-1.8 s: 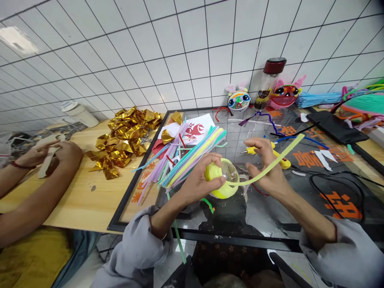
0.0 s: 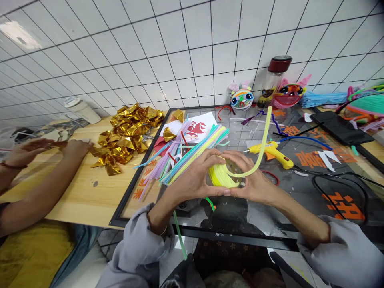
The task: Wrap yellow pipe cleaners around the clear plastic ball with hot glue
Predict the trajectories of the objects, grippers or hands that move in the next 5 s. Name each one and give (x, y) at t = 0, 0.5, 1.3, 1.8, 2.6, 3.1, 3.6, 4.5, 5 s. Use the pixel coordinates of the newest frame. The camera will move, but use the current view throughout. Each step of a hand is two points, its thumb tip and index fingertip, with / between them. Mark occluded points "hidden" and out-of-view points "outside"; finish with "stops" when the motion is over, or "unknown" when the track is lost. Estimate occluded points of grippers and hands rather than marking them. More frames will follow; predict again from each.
clear plastic ball wrapped in yellow: (225, 176) (226, 176) (225, 171) (220, 165) (222, 168) (222, 169) (223, 168) (217, 165) (219, 165)
yellow pipe cleaner: (262, 152) (264, 151) (253, 143) (233, 132) (252, 140) (248, 141) (235, 134) (232, 125) (229, 131)
yellow hot glue gun: (271, 150) (271, 150) (271, 150) (268, 148) (261, 151) (263, 155) (263, 155) (259, 152) (249, 143)
left hand: (231, 195)/(229, 166) (235, 208)/(229, 164) (230, 185)/(223, 156) (226, 174)/(214, 151) (228, 181)/(221, 155) (228, 180)/(222, 156) (228, 181)/(222, 155) (222, 172)/(213, 151) (225, 174)/(215, 152)
right hand: (221, 193)/(220, 157) (224, 194)/(222, 155) (234, 182)/(226, 153) (260, 158)/(278, 159) (262, 157)/(266, 152) (229, 166)/(229, 158) (222, 154)/(228, 161) (258, 159)/(268, 159) (250, 151)/(254, 144)

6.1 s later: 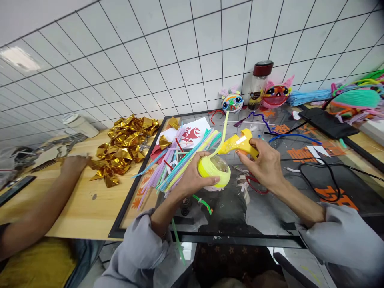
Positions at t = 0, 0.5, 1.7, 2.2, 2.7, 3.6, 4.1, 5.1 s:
yellow pipe cleaner: (224, 134) (225, 135) (230, 138) (228, 138) (228, 140) (232, 140) stops
left hand: (220, 180)/(210, 157) (220, 181)/(210, 157) (221, 186)/(213, 159) (221, 185)/(213, 159) (221, 185)/(213, 159) (221, 188)/(215, 160) stops
right hand: (239, 151)/(245, 145) (240, 152)/(245, 146) (242, 152)/(247, 147) (244, 151)/(248, 146) (244, 152)/(249, 149) (245, 152)/(250, 149) (247, 152)/(251, 149) (248, 156)/(251, 152)

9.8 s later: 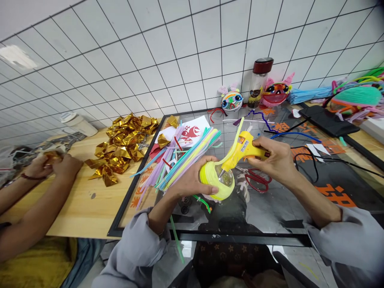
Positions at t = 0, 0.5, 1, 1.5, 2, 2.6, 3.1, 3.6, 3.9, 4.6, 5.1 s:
yellow pipe cleaner: (235, 142) (237, 142) (235, 143) (238, 142) (237, 142) (237, 142) (237, 142) (238, 145) (237, 143) (231, 164) (264, 144)
right hand: (249, 155)/(251, 151) (250, 150)/(254, 147) (249, 155)/(251, 152) (250, 151)/(253, 147) (250, 152)/(252, 148) (249, 152)/(252, 149) (249, 154)/(251, 149) (252, 152)/(256, 147) (247, 154)/(256, 152) (236, 162)/(230, 164) (236, 166)/(227, 172)

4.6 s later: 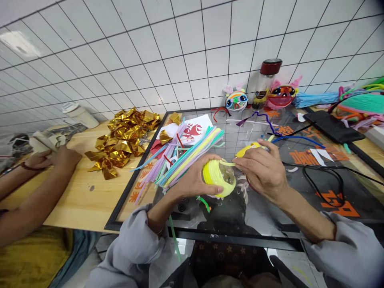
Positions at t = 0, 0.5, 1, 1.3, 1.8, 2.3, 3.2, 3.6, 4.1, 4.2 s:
yellow pipe cleaner: (234, 164) (269, 146) (270, 145) (267, 146) stops
right hand: (239, 163)/(232, 165) (239, 167)/(229, 172) (238, 171)/(227, 175) (235, 172)/(227, 178) stops

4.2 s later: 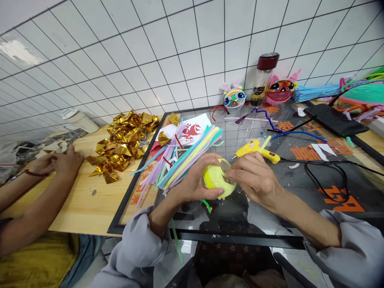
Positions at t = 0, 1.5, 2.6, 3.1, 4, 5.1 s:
yellow pipe cleaner: (265, 145) (264, 145) (263, 145) (264, 145) (239, 175) (234, 169)
left hand: (223, 193)/(221, 167) (225, 193)/(223, 171) (225, 193)/(226, 173) (224, 192)/(225, 175) (222, 190)/(223, 172) (223, 192)/(224, 176)
right hand: (234, 173)/(226, 178) (234, 172)/(227, 177) (233, 172)/(226, 178) (233, 173)/(225, 177) (234, 176)/(230, 173) (236, 167)/(217, 162)

